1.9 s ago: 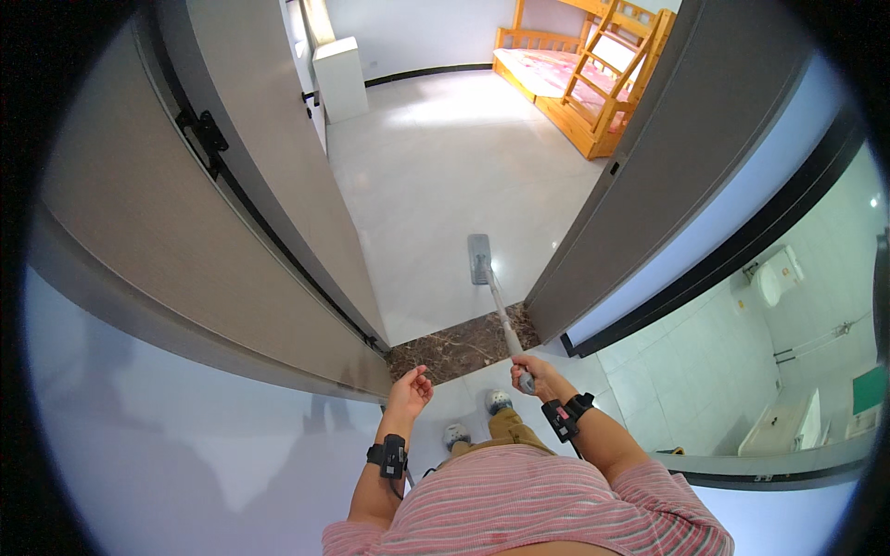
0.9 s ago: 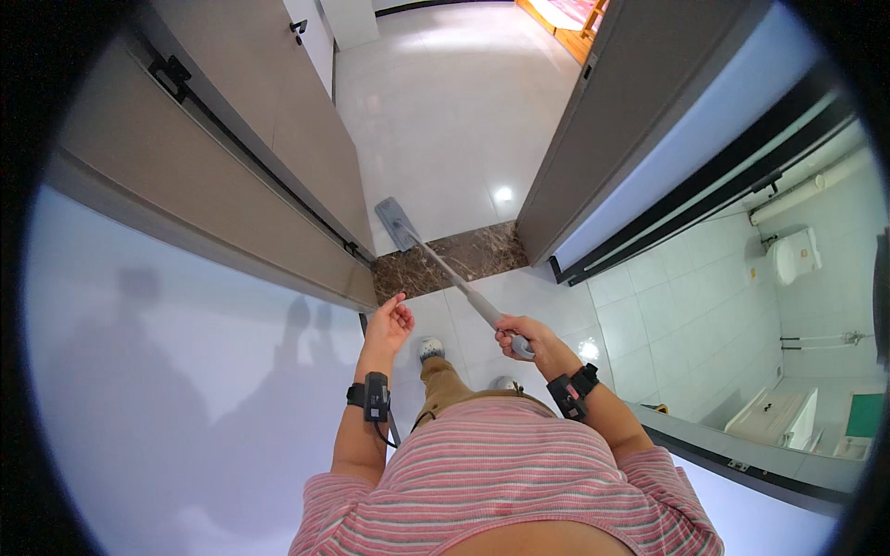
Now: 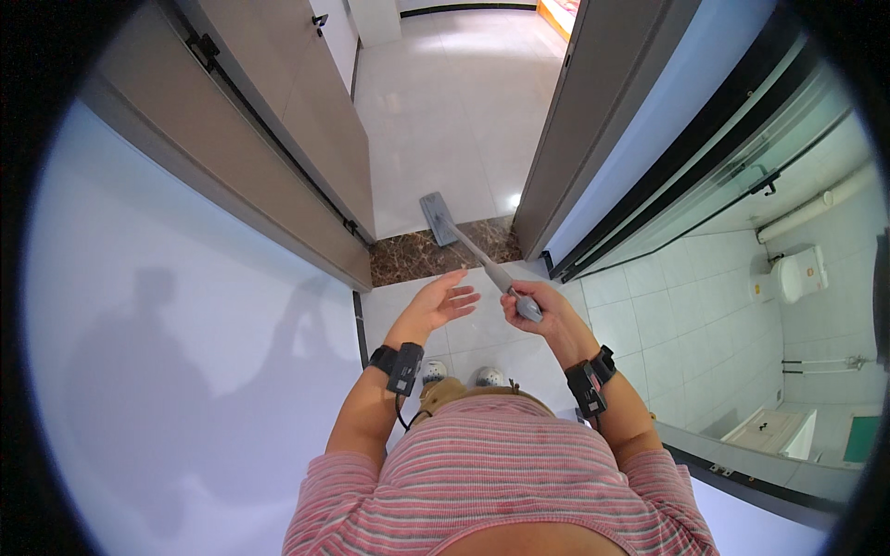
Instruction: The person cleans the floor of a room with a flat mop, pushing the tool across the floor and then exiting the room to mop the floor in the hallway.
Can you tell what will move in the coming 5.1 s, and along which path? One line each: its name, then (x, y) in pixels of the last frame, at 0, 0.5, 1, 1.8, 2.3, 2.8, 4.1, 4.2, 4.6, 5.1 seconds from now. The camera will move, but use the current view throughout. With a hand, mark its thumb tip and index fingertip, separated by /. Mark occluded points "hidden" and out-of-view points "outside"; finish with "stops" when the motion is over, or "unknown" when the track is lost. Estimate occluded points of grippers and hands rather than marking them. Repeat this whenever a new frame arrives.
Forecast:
gray flat mop: (473, 249) (468, 251) (466, 242) (506, 278) (505, 272) (518, 301) (525, 304) (524, 313) (496, 295) (491, 312)
left hand: (457, 275)/(466, 274) (487, 260)/(504, 261) (476, 272)/(490, 273) (442, 287)/(450, 288) (429, 299)/(437, 299) (459, 301)/(466, 303) (478, 318)/(485, 319) (483, 322)/(490, 323) (463, 333)/(470, 333) (449, 365)/(455, 364)
right hand: (511, 282)/(506, 290) (524, 278)/(518, 281) (502, 283)/(506, 287) (561, 333)/(560, 338) (547, 328)/(547, 329) (565, 385)/(565, 372) (579, 375)/(574, 355) (586, 382)/(578, 361) (547, 348)/(541, 334) (537, 363)/(529, 348)

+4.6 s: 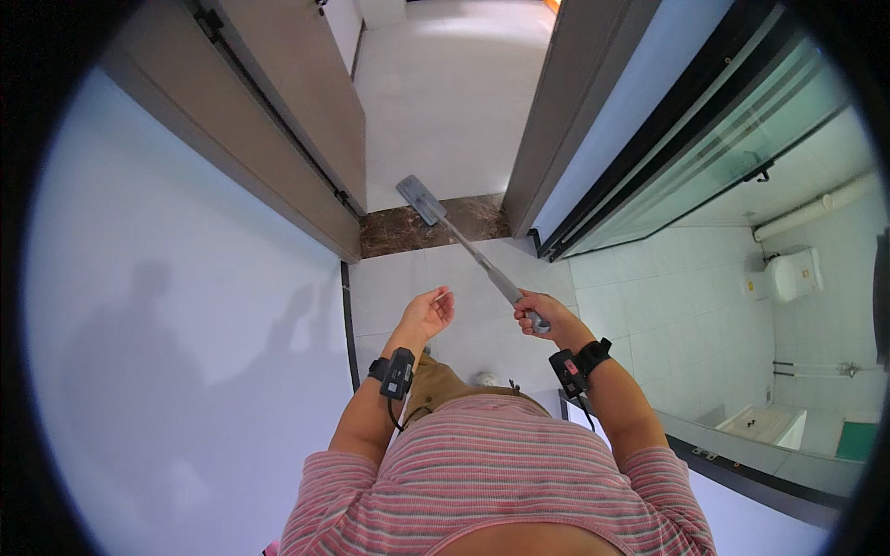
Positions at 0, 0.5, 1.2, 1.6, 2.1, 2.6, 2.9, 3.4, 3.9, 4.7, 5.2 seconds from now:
gray flat mop: (471, 252) (467, 269) (429, 290) (400, 341) (399, 393) (389, 367) (406, 401) (426, 435) (392, 445) (338, 466) (333, 465)
left hand: (439, 290)/(445, 290) (422, 321)/(429, 320) (380, 356)/(385, 354) (372, 376)/(377, 374) (389, 385)/(394, 384) (380, 409)/(384, 407) (392, 422)/(396, 421) (414, 446)/(419, 445) (393, 464)/(398, 460) (336, 503)/(340, 498) (331, 514)/(336, 511)
right hand: (521, 306)/(516, 295) (511, 323)/(505, 309) (476, 337)/(477, 332) (456, 389)/(458, 381) (463, 446)/(463, 437) (433, 391)/(439, 395) (441, 427)/(447, 430) (468, 459)/(476, 461) (406, 457)/(412, 460) (342, 491)/(346, 497) (331, 491)/(334, 491)

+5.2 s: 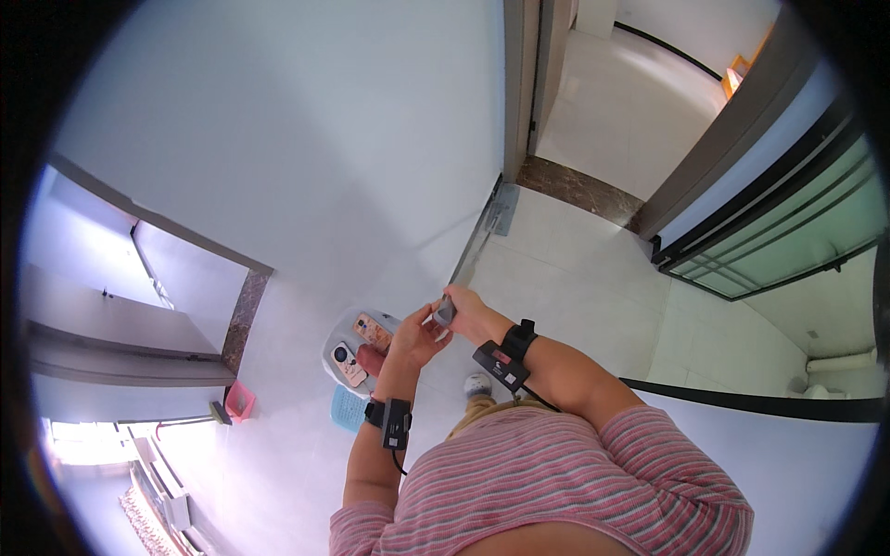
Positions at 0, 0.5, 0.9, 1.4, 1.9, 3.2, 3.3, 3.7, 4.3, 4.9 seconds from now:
gray flat mop: (473, 259) (441, 290) (443, 275) (444, 274) (478, 290) (492, 272) (498, 262) (516, 239) (528, 287) (552, 247)
left hand: (430, 307)/(438, 307) (367, 337)/(379, 332) (366, 315)/(369, 302) (367, 310)/(375, 305) (429, 350)/(429, 354) (438, 316)/(437, 323) (450, 303)/(449, 309) (488, 271)/(484, 277) (468, 326)/(463, 331) (522, 285)/(519, 289)
right hand: (444, 288)/(445, 291) (373, 341)/(378, 351) (446, 317)/(445, 330) (494, 325)/(493, 331) (487, 334)/(488, 338) (496, 330)/(496, 334) (505, 330)/(504, 333) (519, 331)/(520, 335) (501, 329)/(502, 333) (530, 330)/(530, 334)

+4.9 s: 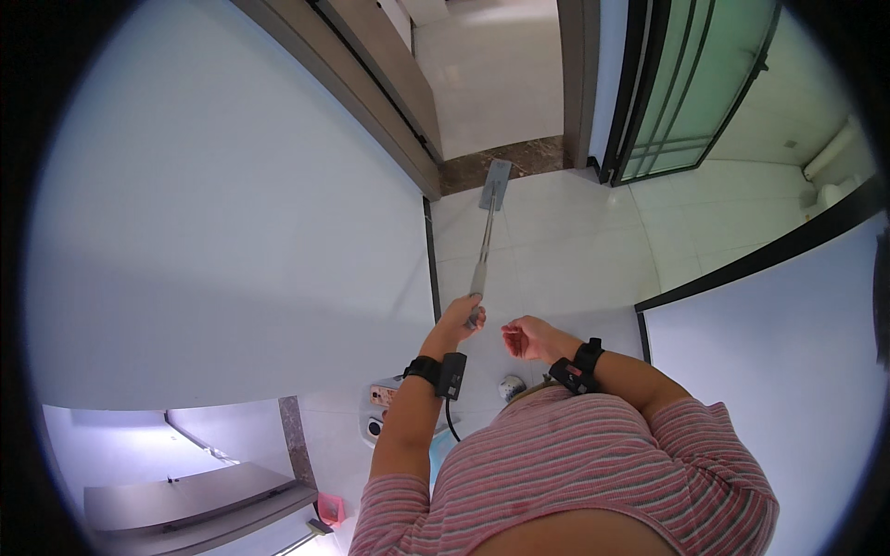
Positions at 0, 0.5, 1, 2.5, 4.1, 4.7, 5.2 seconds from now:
gray flat mop: (484, 252) (515, 267) (530, 224) (551, 233) (609, 245) stops
left hand: (479, 297)/(478, 302) (508, 323)/(518, 331) (447, 365)/(451, 359) (459, 348)/(463, 344) (479, 336)/(484, 331) (475, 349)/(480, 344) (474, 336)/(479, 331)
right hand: (508, 327)/(509, 331) (508, 298)/(501, 313) (548, 240)/(546, 253) (582, 264)/(578, 266) (641, 273)/(639, 276) (634, 269)/(633, 269) (644, 272)/(639, 274)

